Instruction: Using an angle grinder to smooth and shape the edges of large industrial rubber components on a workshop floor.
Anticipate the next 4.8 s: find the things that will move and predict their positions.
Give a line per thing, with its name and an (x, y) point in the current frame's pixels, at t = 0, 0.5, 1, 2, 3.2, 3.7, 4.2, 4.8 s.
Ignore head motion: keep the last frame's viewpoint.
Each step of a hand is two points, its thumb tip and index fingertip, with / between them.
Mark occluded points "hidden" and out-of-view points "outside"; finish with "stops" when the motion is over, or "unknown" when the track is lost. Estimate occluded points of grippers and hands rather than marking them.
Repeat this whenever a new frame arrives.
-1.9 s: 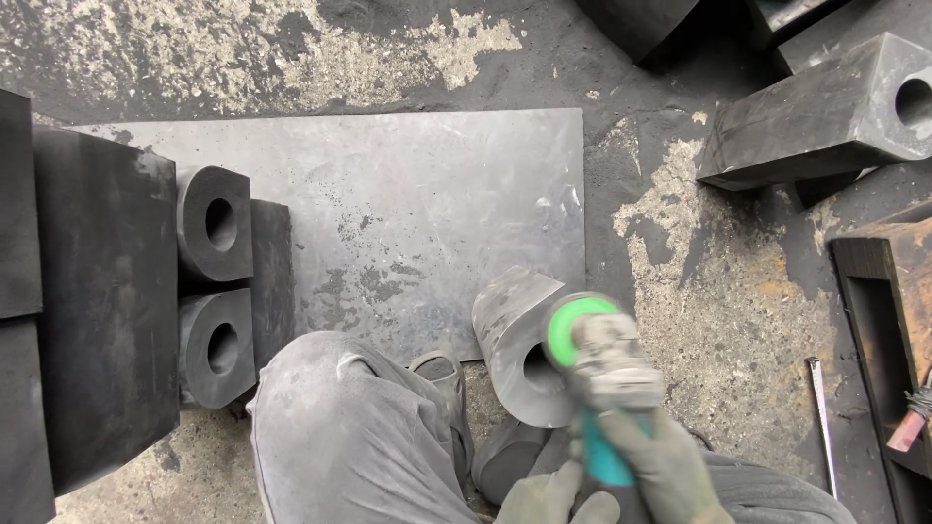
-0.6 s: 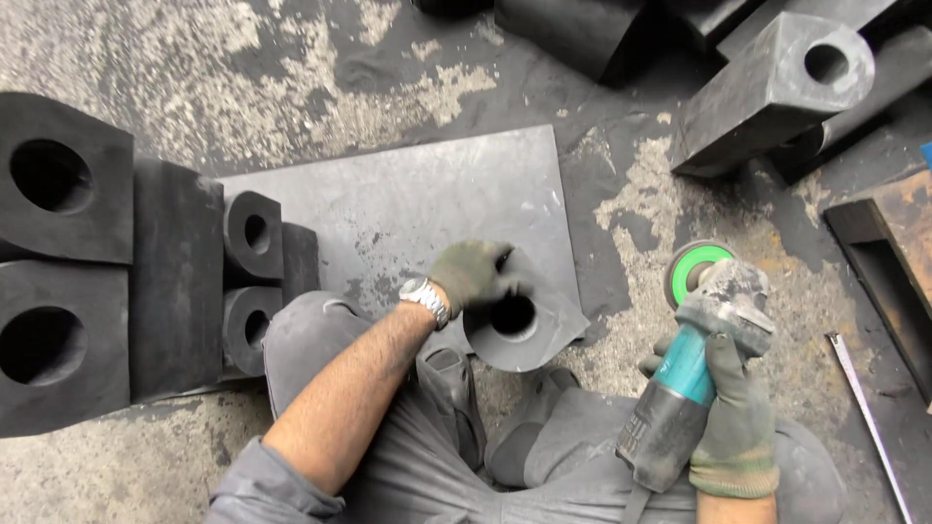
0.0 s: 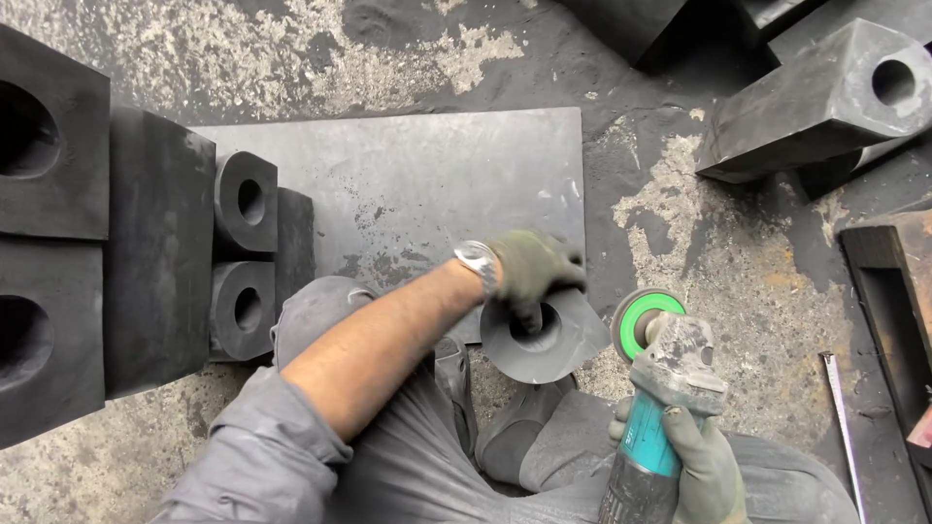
teal angle grinder with green disc: (667, 400) (663, 394) (593, 402) (549, 401) (609, 399) (557, 403) (544, 385) (568, 377)
D-shaped rubber block with round hole: (539, 323) (537, 269) (542, 252) (537, 263) stops
left hand: (536, 326)/(583, 287) (515, 255)/(490, 229) (526, 244)/(486, 207) (530, 250)/(514, 202) (525, 250)/(511, 206) (521, 254)/(511, 212) (527, 253)/(514, 199) (535, 253)/(516, 193)
right hand: (674, 408)/(643, 380) (674, 399)/(647, 381) (582, 418)/(580, 413) (536, 415)/(542, 410) (595, 423)/(586, 409) (543, 423)/(550, 416) (533, 411)/(538, 398) (546, 392)/(554, 392)

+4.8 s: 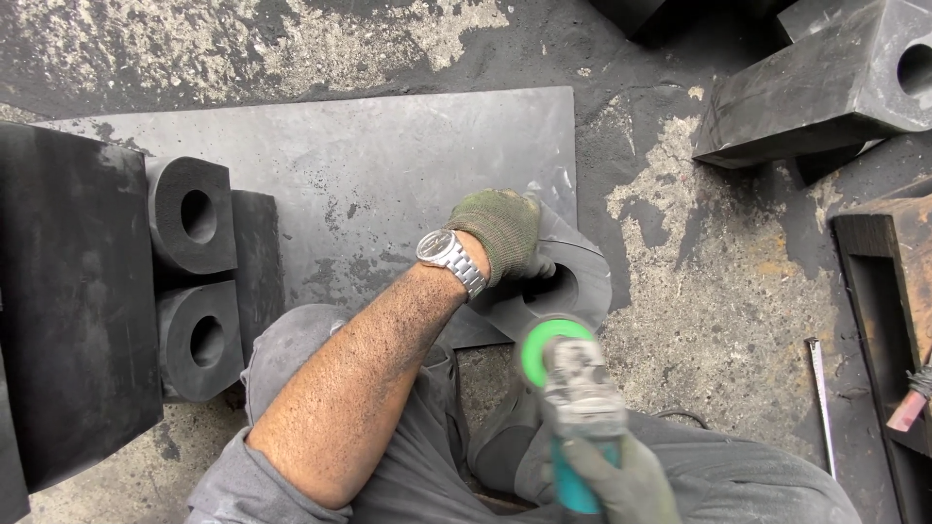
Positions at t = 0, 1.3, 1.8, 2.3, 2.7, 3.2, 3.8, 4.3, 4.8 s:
teal angle grinder with green disc: (582, 416) (560, 440) (562, 450) (578, 449) (562, 448) (560, 437) (612, 413) (604, 425) (606, 428)
left hand: (547, 274)/(523, 197) (526, 288)/(532, 229) (531, 287)/(552, 228) (532, 286)/(553, 228) (533, 284)/(548, 230) (531, 287)/(547, 236) (534, 285)/(552, 232) stops
right hand: (559, 442)/(564, 427) (558, 473)/(558, 447) (557, 485)/(560, 431) (553, 503)/(545, 463) (561, 482)/(563, 432) (546, 471)/(550, 429) (597, 438)/(588, 423) (593, 450)/(585, 433) (600, 451)/(593, 441)

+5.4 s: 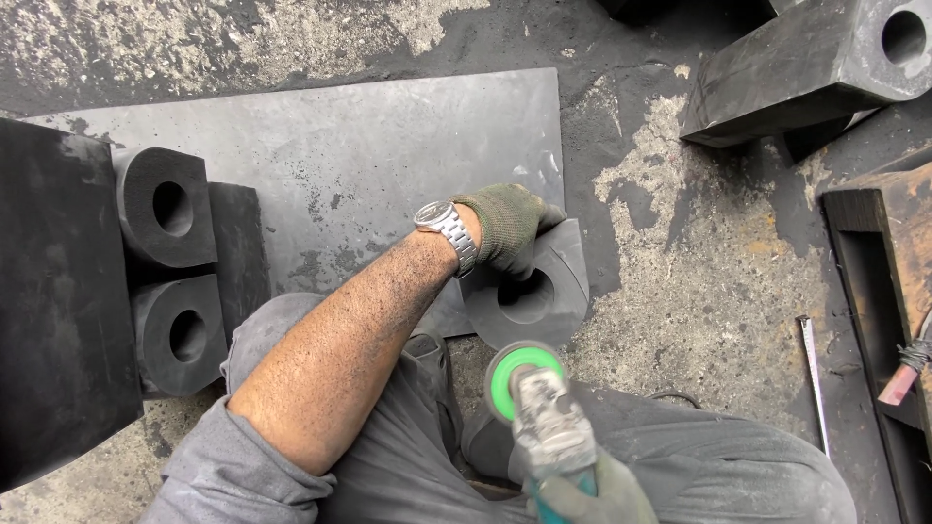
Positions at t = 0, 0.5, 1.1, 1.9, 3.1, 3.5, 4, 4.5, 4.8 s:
teal angle grinder with green disc: (553, 440) (558, 440) (583, 413) (622, 433) (608, 416) (604, 415) (568, 423) (574, 415) (554, 423)
D-shaped rubber block with round hole: (524, 288) (522, 293) (525, 291) (527, 294) (507, 296) stops
left hand: (525, 277)/(552, 238) (521, 273)/(565, 243) (499, 260)/(545, 232) (506, 278)/(488, 261) (501, 238)/(501, 234) (502, 236)/(503, 231) (499, 234)/(502, 230) stops
right hand: (546, 465)/(554, 450) (550, 477)/(548, 435) (577, 442)/(575, 422) (615, 470)/(598, 446) (604, 436)/(594, 423) (599, 438)/(593, 430) (567, 459)/(570, 434) (559, 452)/(563, 416) (551, 458)/(557, 426)

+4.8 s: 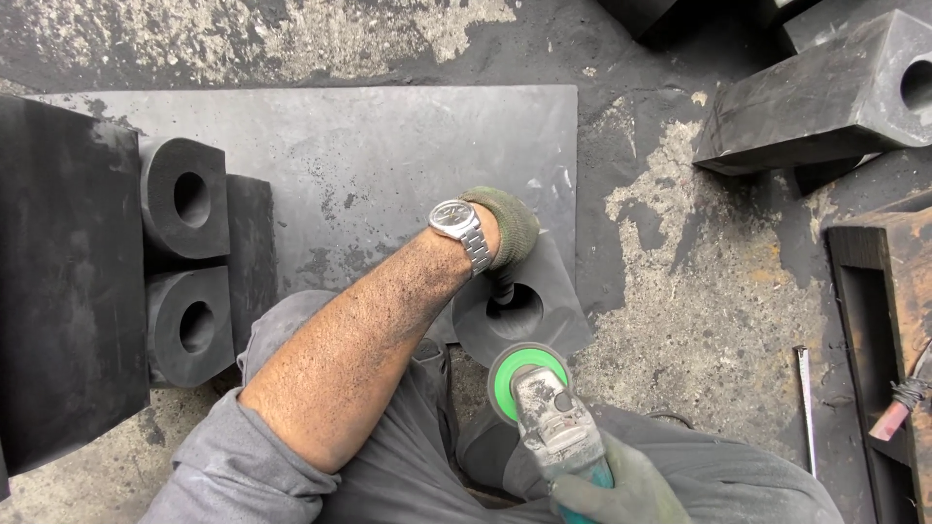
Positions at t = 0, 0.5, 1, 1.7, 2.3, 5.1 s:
teal angle grinder with green disc: (561, 435) (572, 430) (596, 426) (673, 420) (667, 433) (584, 384)
D-shaped rubber block with round hole: (520, 304) (522, 305) (517, 306) (514, 307) (541, 293) (508, 315)
left hand: (510, 239)/(510, 237) (513, 235)/(517, 231) (507, 238)/(509, 232) (522, 275)/(563, 233) (541, 270)/(505, 237) unknown
right hand: (558, 470)/(562, 438) (568, 469)/(569, 422) (590, 453)/(593, 443) (669, 446)/(638, 415) (673, 453)/(641, 428) (569, 414)/(569, 399)

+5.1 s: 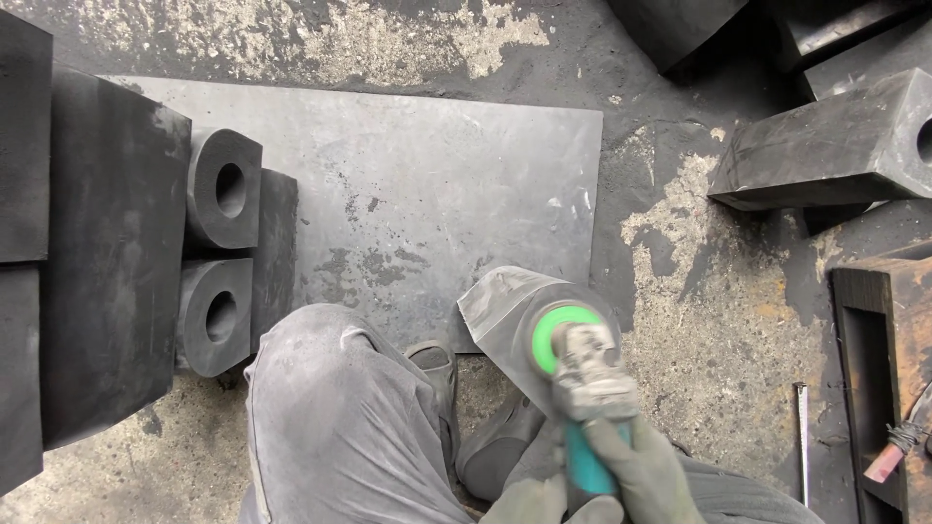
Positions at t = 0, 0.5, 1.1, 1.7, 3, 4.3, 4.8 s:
teal angle grinder with green disc: (591, 399) (595, 389) (591, 382) (564, 391) (588, 378) (581, 383) (577, 386)
right hand: (578, 427)/(573, 413) (594, 417)/(584, 407) (583, 410)/(574, 397) (571, 401)/(571, 390) (578, 403)/(568, 389) (586, 395)/(574, 391) (576, 414)/(578, 405)

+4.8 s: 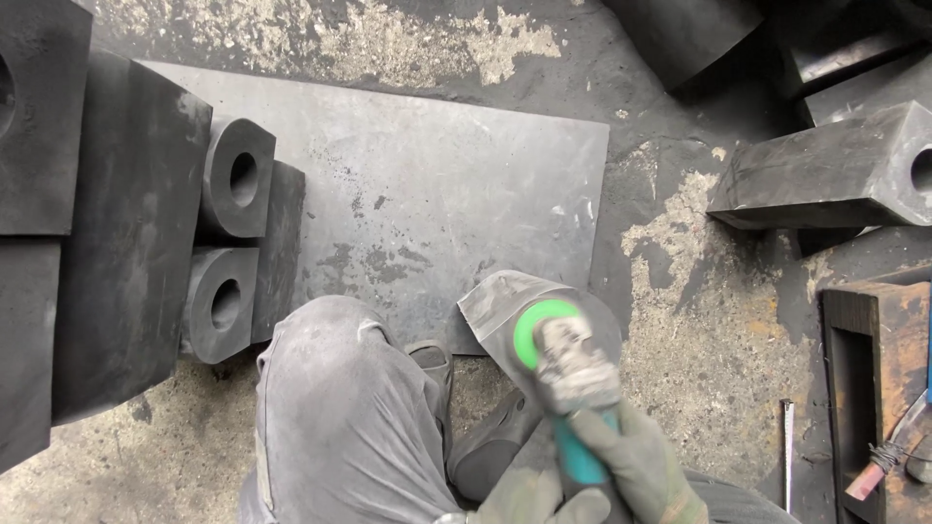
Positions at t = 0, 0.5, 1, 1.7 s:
teal angle grinder with green disc: (577, 390) (659, 420) (639, 405) (584, 389)
right hand: (574, 418)/(575, 410) (635, 461)/(653, 421) (602, 466)/(641, 418) (572, 466)/(608, 384)

